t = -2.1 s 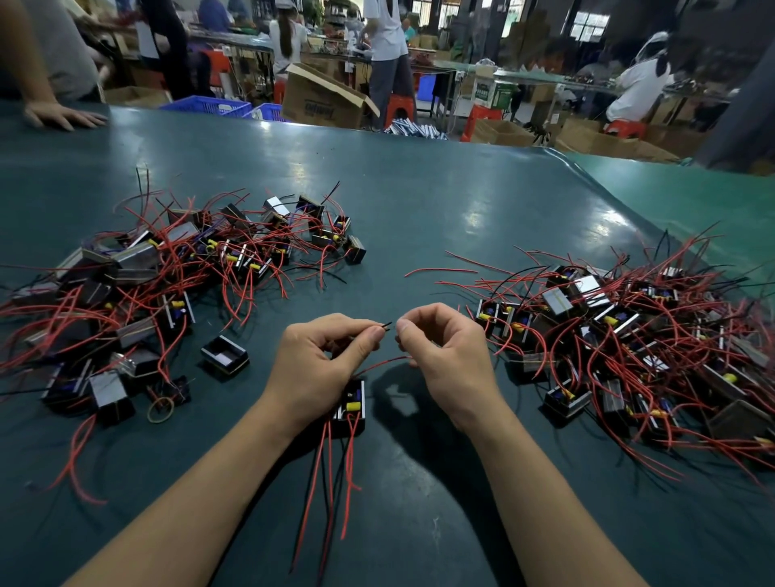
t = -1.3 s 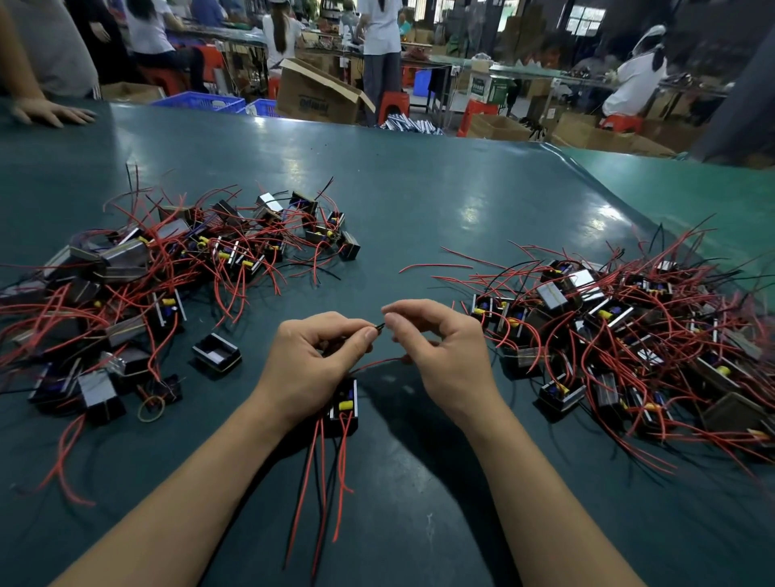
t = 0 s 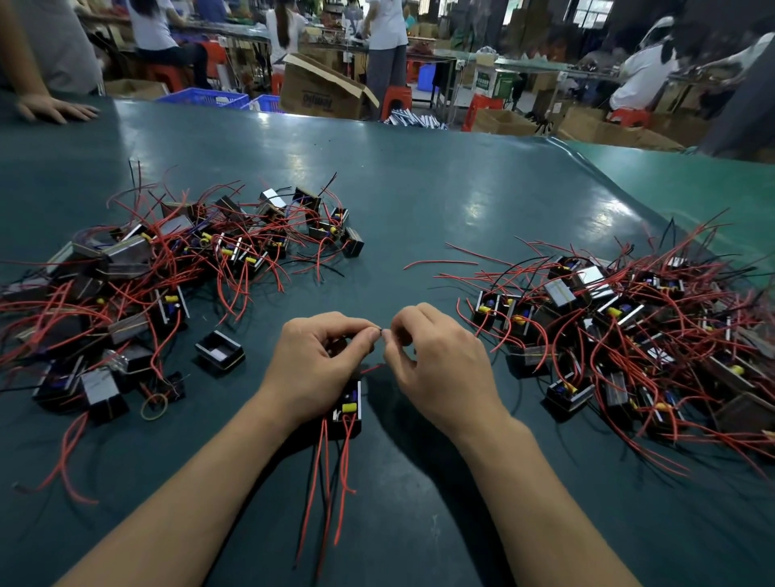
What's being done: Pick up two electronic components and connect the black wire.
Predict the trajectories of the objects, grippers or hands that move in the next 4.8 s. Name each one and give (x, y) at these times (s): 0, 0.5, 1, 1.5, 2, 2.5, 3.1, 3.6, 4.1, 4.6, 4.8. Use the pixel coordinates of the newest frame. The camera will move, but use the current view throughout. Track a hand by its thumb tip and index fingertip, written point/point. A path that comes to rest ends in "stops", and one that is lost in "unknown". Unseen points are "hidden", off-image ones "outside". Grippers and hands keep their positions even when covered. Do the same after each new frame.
black electronic module with red and black wires: (348, 405) (347, 405) (347, 405) (351, 408) (348, 401) (347, 399) (351, 407) (351, 402) (371, 393) stops
right hand: (384, 328)/(397, 334) (396, 326)/(388, 291) (389, 324)/(390, 339) (392, 317)/(404, 343) (377, 318)/(388, 340) (407, 323)/(388, 291) (395, 311)/(398, 349) (402, 313)/(404, 352) (427, 283)/(408, 324) (448, 291)/(437, 325) (408, 342)/(419, 373)

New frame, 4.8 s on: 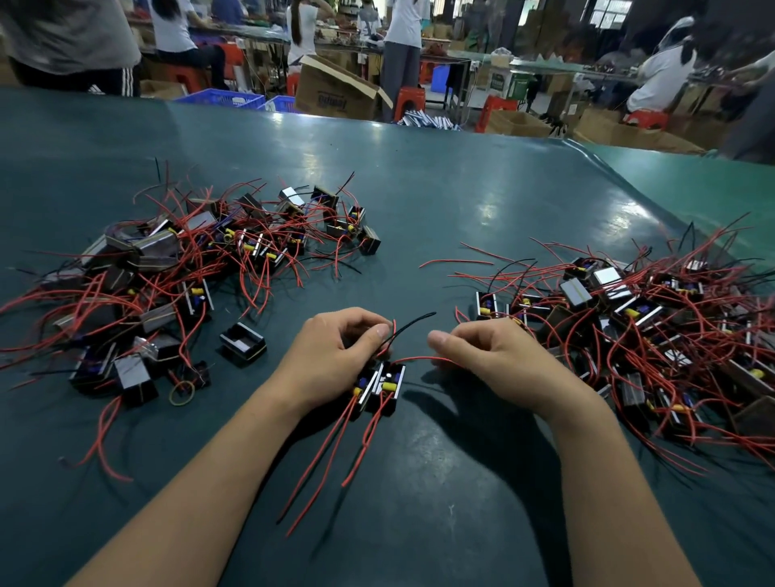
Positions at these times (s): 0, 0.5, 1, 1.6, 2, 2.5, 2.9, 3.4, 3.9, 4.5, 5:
black electronic module with red and black wires: (364, 386) (350, 369) hidden hidden hidden hidden hidden hidden hidden hidden hidden
black electronic module with red and black wires: (389, 386) (408, 375) (391, 372) (379, 382) (374, 386) (373, 388) (371, 390) hidden hidden hidden hidden
left hand: (385, 330)/(393, 330) (360, 304)/(371, 295) (394, 326)/(402, 314) (401, 332)/(410, 324) (406, 331)/(411, 327) (396, 324)/(401, 322) (396, 325)/(403, 319) (397, 333)/(406, 328) (396, 334)/(405, 331) (395, 329)/(401, 328) (394, 326)/(400, 327)
right hand: (426, 337)/(435, 368) (439, 334)/(445, 341) (400, 330)/(407, 331) (423, 304)/(420, 317) (436, 301)/(422, 326) (441, 324)/(442, 313) (428, 309)/(440, 298) (418, 316)/(426, 283) (413, 319)/(436, 342) (423, 332)/(423, 354) (417, 321)/(431, 348)

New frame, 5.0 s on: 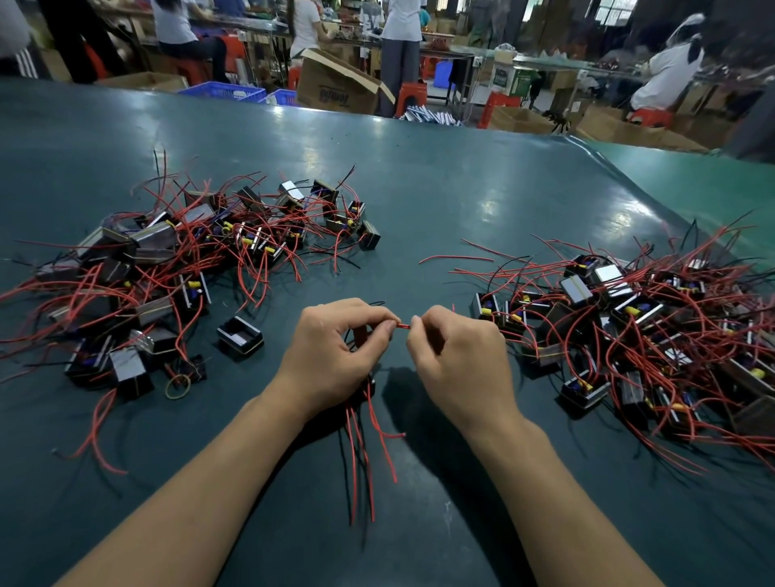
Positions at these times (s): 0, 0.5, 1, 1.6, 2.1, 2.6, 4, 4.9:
black electronic module with red and black wires: hidden (327, 376) (400, 356) (505, 327) stops
black electronic module with red and black wires: hidden (359, 378) (428, 361) (525, 337) stops
black electronic module with yellow part and wires: hidden hidden hidden hidden hidden (239, 262) (419, 336) (432, 349)
black electronic module with grey side and wires: hidden hidden hidden hidden hidden hidden (253, 245) (357, 347)
left hand: (391, 323)/(397, 323) (239, 257)/(282, 251) (293, 264)/(308, 266) (260, 276)/(232, 255) (224, 300)/(205, 256) (256, 260)/(220, 192) (310, 276)/(276, 246) (333, 348)/(381, 312)
right hand: (414, 318)/(428, 345) (324, 359)/(329, 338) (497, 326)/(487, 319) (322, 379)/(298, 366) (414, 314)/(407, 306) (452, 307)/(456, 302) (418, 326)/(416, 321) (432, 318)/(432, 327)

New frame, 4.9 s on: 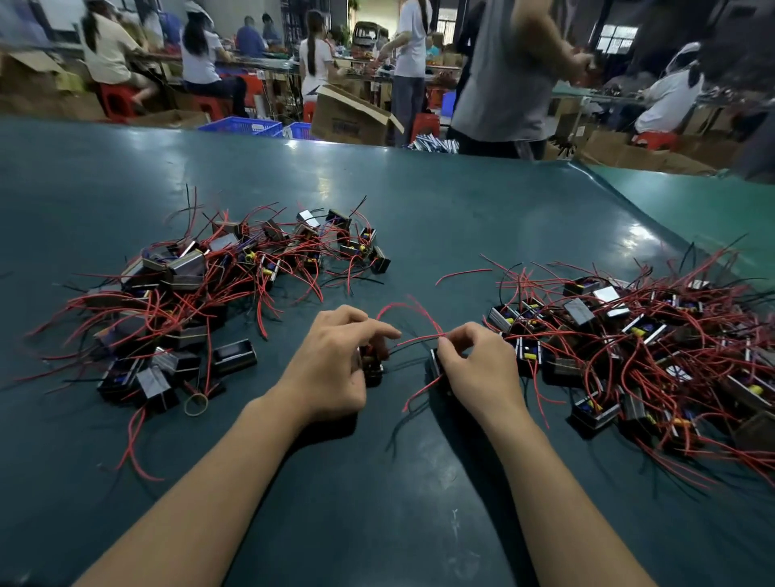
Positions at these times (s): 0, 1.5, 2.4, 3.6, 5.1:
black electronic module with yellow part and wires: (441, 367) (423, 372) (411, 387) (393, 397) (378, 408)
black electronic module with grey side and wires: (371, 364) (353, 351) (388, 378) (381, 376) (375, 384)
left hand: (349, 365)/(393, 332) (387, 332)/(390, 326) (406, 327)/(408, 323) (400, 323)/(405, 327) (404, 339)/(412, 336)
right hand: (441, 337)/(441, 346) (429, 322)/(431, 328) (413, 324)/(417, 311) (416, 314)/(418, 320) (415, 325)/(418, 336)

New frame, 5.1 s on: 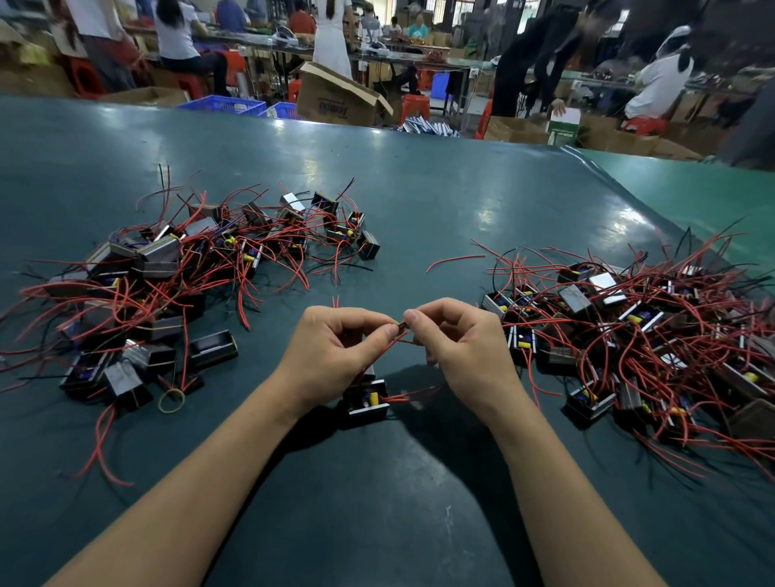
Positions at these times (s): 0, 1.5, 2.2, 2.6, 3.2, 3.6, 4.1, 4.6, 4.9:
black electronic module with yellow part and wires: (366, 402) (365, 403) (363, 401) (362, 403) (370, 387) (370, 387) (370, 386) (365, 385) (363, 391)
black electronic module with grey side and wires: (363, 376) (361, 352) hidden hidden (362, 358) (361, 358) (363, 360) hidden hidden
left hand: (393, 329)/(402, 326) (395, 335)/(399, 337) (387, 324)/(393, 326) (394, 332)/(401, 332) (370, 299)/(362, 295) (370, 310)/(350, 307) (380, 311)/(373, 288) (386, 325)/(385, 301) (393, 326)/(391, 308)
right hand: (405, 314)/(409, 326) (408, 320)/(414, 351) (414, 320)/(408, 311) (408, 309)/(418, 343) (415, 320)/(422, 326) (412, 318)/(411, 310) stops

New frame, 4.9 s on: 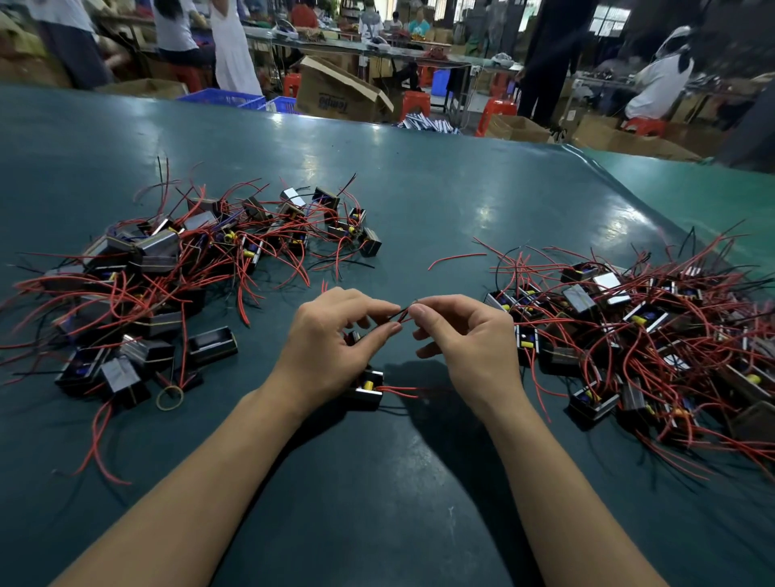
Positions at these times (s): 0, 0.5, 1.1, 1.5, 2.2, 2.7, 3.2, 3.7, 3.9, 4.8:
black electronic module with yellow part and wires: (366, 389) (367, 388) (364, 389) (371, 392) (371, 392) (370, 392) (369, 395) (369, 403) stops
left hand: (397, 323)/(395, 306) (390, 307)/(389, 296) (372, 287)/(376, 292) (399, 319)/(397, 313) (396, 314)/(400, 311) (396, 315)/(399, 314) (393, 322)/(399, 321) (402, 336)/(408, 335) (406, 339)/(412, 336) (398, 328)/(402, 328)
right hand: (411, 308)/(413, 306) (413, 306)/(411, 310) (414, 307)/(412, 313) (414, 309)/(411, 317) (416, 312)/(416, 311) (413, 318)/(411, 321) (416, 316)/(419, 322) (411, 331)/(415, 343) (414, 330)/(421, 352) (412, 335)/(413, 333)

